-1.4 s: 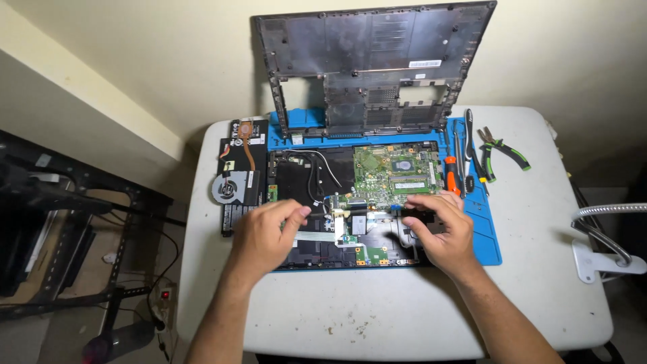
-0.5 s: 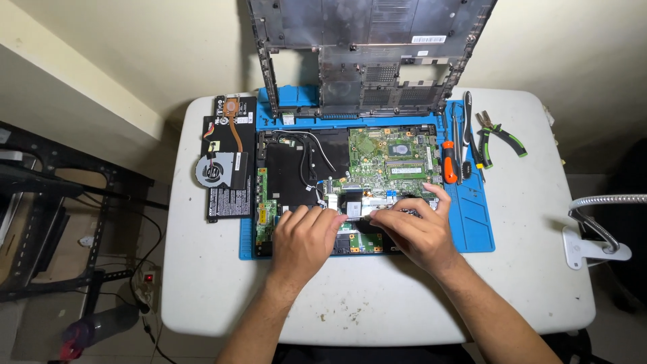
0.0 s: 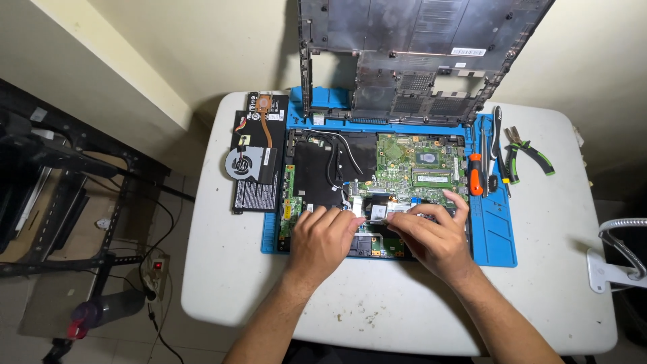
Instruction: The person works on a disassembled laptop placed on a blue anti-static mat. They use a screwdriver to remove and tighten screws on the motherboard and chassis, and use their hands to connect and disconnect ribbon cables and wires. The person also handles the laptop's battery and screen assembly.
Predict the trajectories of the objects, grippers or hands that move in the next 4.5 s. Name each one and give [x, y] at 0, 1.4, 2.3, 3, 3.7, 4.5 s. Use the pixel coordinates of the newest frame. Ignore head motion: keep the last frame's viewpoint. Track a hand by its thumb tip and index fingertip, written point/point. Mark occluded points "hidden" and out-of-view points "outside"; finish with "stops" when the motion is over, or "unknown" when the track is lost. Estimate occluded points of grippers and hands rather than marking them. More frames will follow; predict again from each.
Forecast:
precision screwdriver with black and blue handle: [362, 222] [282, 169] [286, 164] [276, 165] [268, 169] [300, 171]
left hand: [362, 220]/[352, 223] [288, 188]/[271, 180] [288, 186]/[274, 180] [269, 191]/[274, 181] [265, 189]/[270, 188] [292, 193]/[292, 187]
right hand: [393, 222]/[389, 220] [339, 124]/[341, 120] [328, 124]/[328, 113] [405, 187]/[406, 174] [350, 254]/[349, 235] [396, 260]/[400, 244]

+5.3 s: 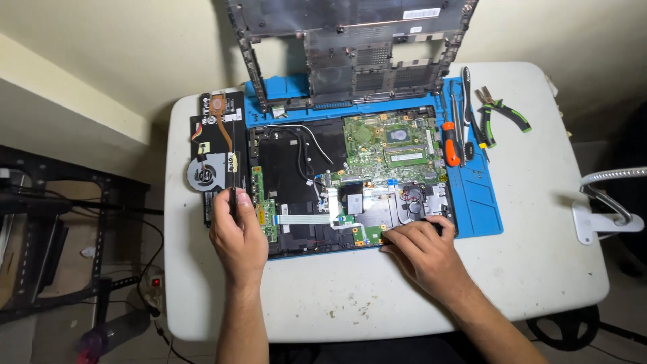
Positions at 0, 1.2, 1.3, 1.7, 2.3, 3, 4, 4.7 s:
precision screwdriver with black and blue handle: [233, 177] [338, 273] stops
opened laptop with exposed motherboard: [347, 182] [347, 182] [347, 182] [350, 184] [350, 181] [353, 179] [353, 163] [356, 144]
left hand: [237, 198]/[240, 192] [331, 271]/[325, 263] [336, 262]/[328, 248] [329, 246]/[333, 244] [331, 244]/[333, 239] [329, 244]/[341, 230] [322, 206]/[337, 193] [318, 163]/[333, 162]
right hand: [385, 244]/[384, 235] [383, 250]/[396, 246] [384, 248]/[397, 246] [382, 251]/[395, 245] [361, 290]/[372, 249] [350, 278]/[352, 220] [348, 284]/[350, 214] [347, 287]/[345, 211]

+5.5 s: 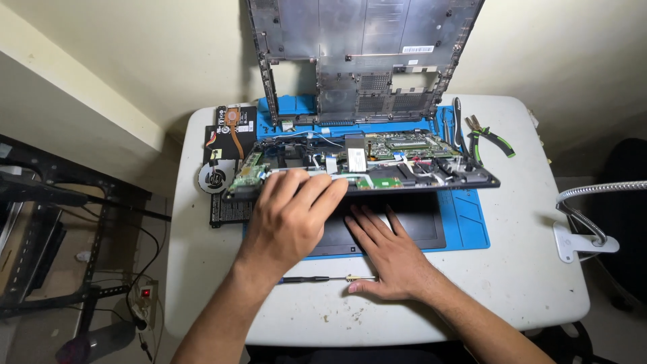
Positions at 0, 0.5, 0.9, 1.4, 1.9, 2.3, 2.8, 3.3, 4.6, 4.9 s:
opened laptop with exposed motherboard: [356, 165] [346, 192] stops
left hand: [321, 185]/[341, 184] [328, 251]/[340, 242] [325, 254]/[340, 245] [336, 261]/[341, 245] [337, 259]/[342, 246] [337, 259]/[342, 246] [337, 259]/[342, 246] [337, 258]/[342, 245] [336, 257]/[337, 250] [336, 258]/[338, 251]
right hand: [345, 291]/[347, 218] [361, 361]/[329, 306] [356, 317]/[340, 288] [364, 293]/[353, 273] [443, 159]/[443, 148] [410, 136]/[412, 125] [411, 137]/[406, 129] [422, 132]/[405, 129] [261, 145]/[269, 143] [257, 136]/[277, 145]

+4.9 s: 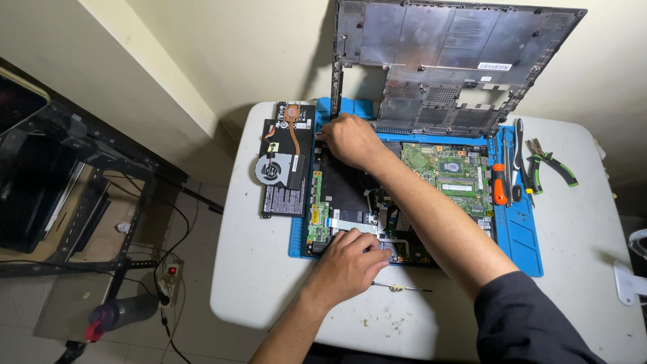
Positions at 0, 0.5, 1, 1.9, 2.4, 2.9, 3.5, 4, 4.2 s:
left hand: [386, 263]/[389, 256] [387, 264]/[389, 256] [370, 243]/[370, 222] [324, 153]/[322, 144] [325, 154]/[320, 146] [327, 154]/[321, 145] [349, 167]/[343, 162] [346, 172]/[343, 172] [346, 174]/[344, 174]
right hand: [318, 133]/[336, 144] [331, 132]/[331, 131] [443, 193]/[456, 176] [453, 192]/[459, 188] [452, 191]/[463, 193] [452, 192]/[463, 193] [473, 183]/[477, 183] [525, 181]/[528, 180] [518, 183]/[518, 178]

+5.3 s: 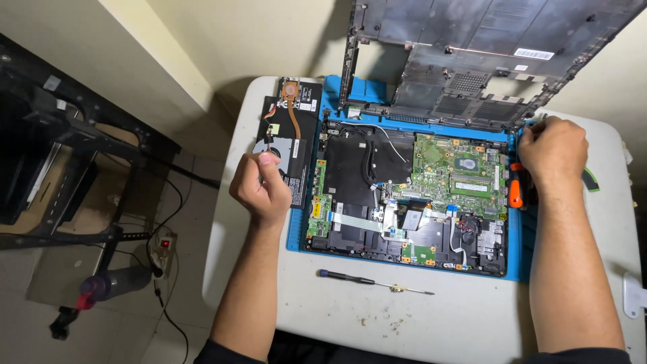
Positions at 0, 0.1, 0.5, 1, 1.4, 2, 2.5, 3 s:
thin metal pry tool: hidden hidden hidden [553, 133] [418, 177] [265, 147] [285, 120] [307, 118]
left hand: [260, 158]/[276, 164] [262, 158]/[277, 164] [269, 156]/[283, 164] [271, 157]/[286, 165] [351, 187]/[342, 159] [286, 141]/[282, 137] [307, 129]/[303, 123] [321, 128]/[322, 130]
right hand: [529, 130]/[537, 134] [528, 130]/[536, 136] [528, 130]/[532, 132] [572, 106]/[565, 109] [425, 134]/[420, 114] [426, 201]/[426, 191] [443, 207]/[451, 193] [444, 205]/[452, 195]

